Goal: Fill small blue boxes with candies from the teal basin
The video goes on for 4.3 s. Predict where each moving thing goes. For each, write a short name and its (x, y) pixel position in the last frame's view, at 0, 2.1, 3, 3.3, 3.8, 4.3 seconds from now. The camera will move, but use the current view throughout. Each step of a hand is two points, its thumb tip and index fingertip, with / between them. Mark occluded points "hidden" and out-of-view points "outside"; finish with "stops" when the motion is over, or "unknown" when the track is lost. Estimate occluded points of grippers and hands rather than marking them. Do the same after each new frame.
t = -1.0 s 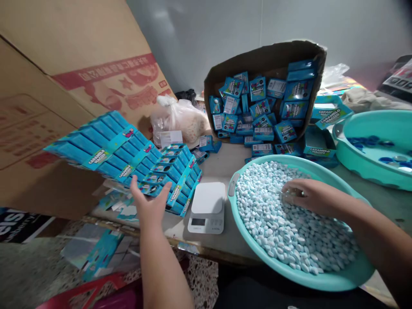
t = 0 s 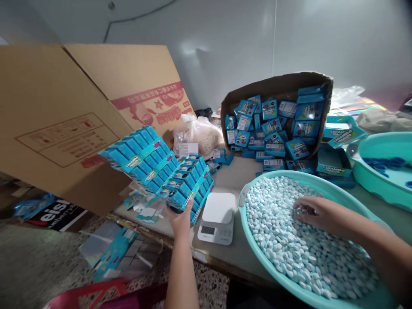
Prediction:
handful of dark blue caps: hidden hidden (270, 207) (277, 196) (280, 187) (279, 188)
left hand: (191, 199)/(168, 196) (191, 200)/(170, 198) (264, 223)/(256, 205) (232, 191)/(231, 190) (200, 159)/(194, 152) (203, 159)/(199, 156)

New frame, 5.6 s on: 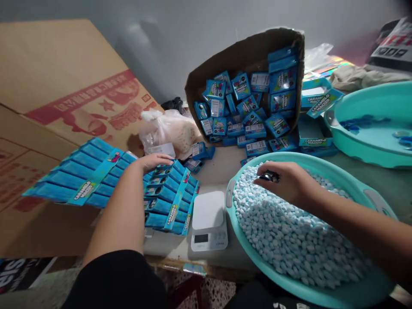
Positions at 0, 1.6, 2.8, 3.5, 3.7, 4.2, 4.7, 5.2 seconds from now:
handful of dark blue caps: (270, 177) (265, 213) (267, 186) (272, 190) (274, 184) (273, 185) (274, 190) (273, 193)
left hand: (176, 163)/(176, 159) (227, 224)/(229, 212) (174, 169)/(170, 155) (217, 196)/(216, 197) (158, 188)/(161, 184) (164, 179)/(165, 183) (170, 182)/(168, 179) (235, 182)/(228, 170)
right hand: (255, 181)/(258, 178) (254, 232)/(255, 216) (255, 194)/(256, 189) (258, 196)/(248, 173) (259, 190)/(250, 172) (258, 191)/(250, 179) (257, 195)/(251, 184) (254, 177)/(257, 185)

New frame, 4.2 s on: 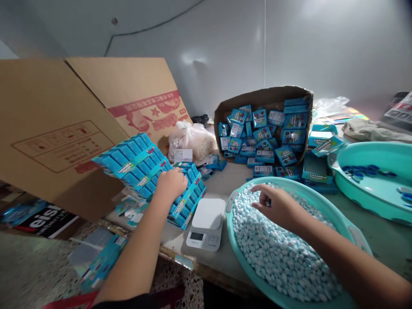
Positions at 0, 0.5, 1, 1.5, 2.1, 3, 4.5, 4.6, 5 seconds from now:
handful of dark blue caps: (267, 202) (268, 206) (266, 206) (271, 209) (269, 200) (276, 198) (275, 195) (274, 197) (267, 199)
left hand: (182, 176)/(181, 180) (185, 180)/(184, 178) (237, 188)/(234, 179) (270, 216)/(274, 205) (263, 205)/(266, 202) (180, 189)/(178, 185) (171, 190)/(165, 181) unknown
right hand: (254, 203)/(250, 193) (253, 206)/(250, 197) (252, 189)/(254, 198) (256, 189)/(259, 196) (261, 185)/(263, 192) (263, 180)/(269, 191) (270, 180)/(273, 184) (268, 180)/(272, 186) (266, 181)/(268, 188)

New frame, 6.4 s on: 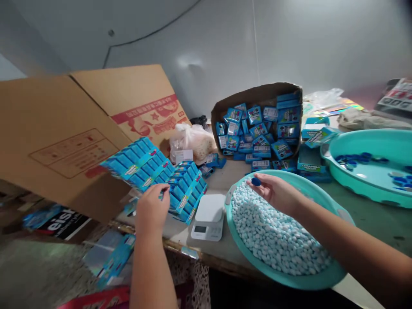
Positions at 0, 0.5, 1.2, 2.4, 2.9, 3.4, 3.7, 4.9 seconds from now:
blue cardboard display tray: outside outside outside outside outside (260, 203) (160, 165) (168, 181)
left hand: (169, 189)/(173, 188) (168, 199)/(171, 196) (175, 201)/(169, 197) unknown
right hand: (254, 177)/(256, 175) (256, 175)/(259, 173) (258, 174)/(260, 173) (386, 153)/(388, 140) outside (264, 238)/(262, 236) (296, 224)/(289, 194) (320, 219)/(322, 195)

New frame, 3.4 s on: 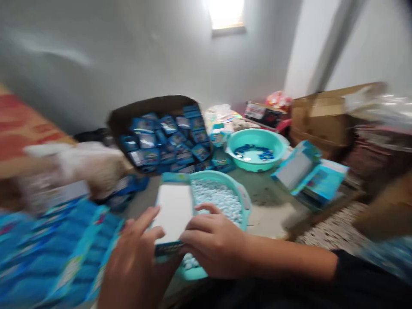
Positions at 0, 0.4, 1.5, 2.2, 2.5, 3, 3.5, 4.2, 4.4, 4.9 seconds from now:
blue cardboard display tray: (174, 215) outside outside (20, 243) (37, 232) stops
small blue candy box: hidden hidden hidden hidden hidden hidden hidden (170, 191) (176, 191) (182, 187)
left hand: (183, 247)/(168, 240) outside (14, 273)/outside (35, 254)/outside (150, 180)/(149, 171) (191, 180)/(190, 170) (191, 167)/(188, 164) (174, 191)/(169, 185) (180, 196)/(175, 186) (185, 193)/(181, 184)
right hand: (181, 249)/(181, 248) (209, 216)/(198, 193) (228, 200)/(226, 182) (227, 201)/(222, 192) (217, 218)/(210, 201) (208, 238)/(206, 209) (209, 224)/(209, 211) (191, 224)/(190, 198) (194, 218)/(195, 196) (182, 200)/(189, 208)

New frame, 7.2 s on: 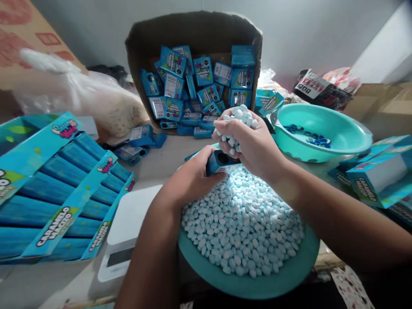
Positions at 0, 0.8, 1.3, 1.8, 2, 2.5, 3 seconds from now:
handful of white and blue candies: (236, 125) (235, 138) (235, 140) (233, 146) (230, 151) (227, 158) hidden
left hand: (226, 172)/(223, 150) (230, 176)/(229, 155) (230, 175)/(227, 153) (229, 175)/(227, 154) (229, 175)/(226, 155) (229, 172)/(228, 152) (226, 167)/(211, 162)
right hand: (213, 119)/(225, 122) (222, 116)/(231, 118) (222, 117)/(230, 122) (229, 98)/(223, 126) (232, 96)/(223, 128) (225, 113)/(224, 134) (225, 138)/(240, 147)

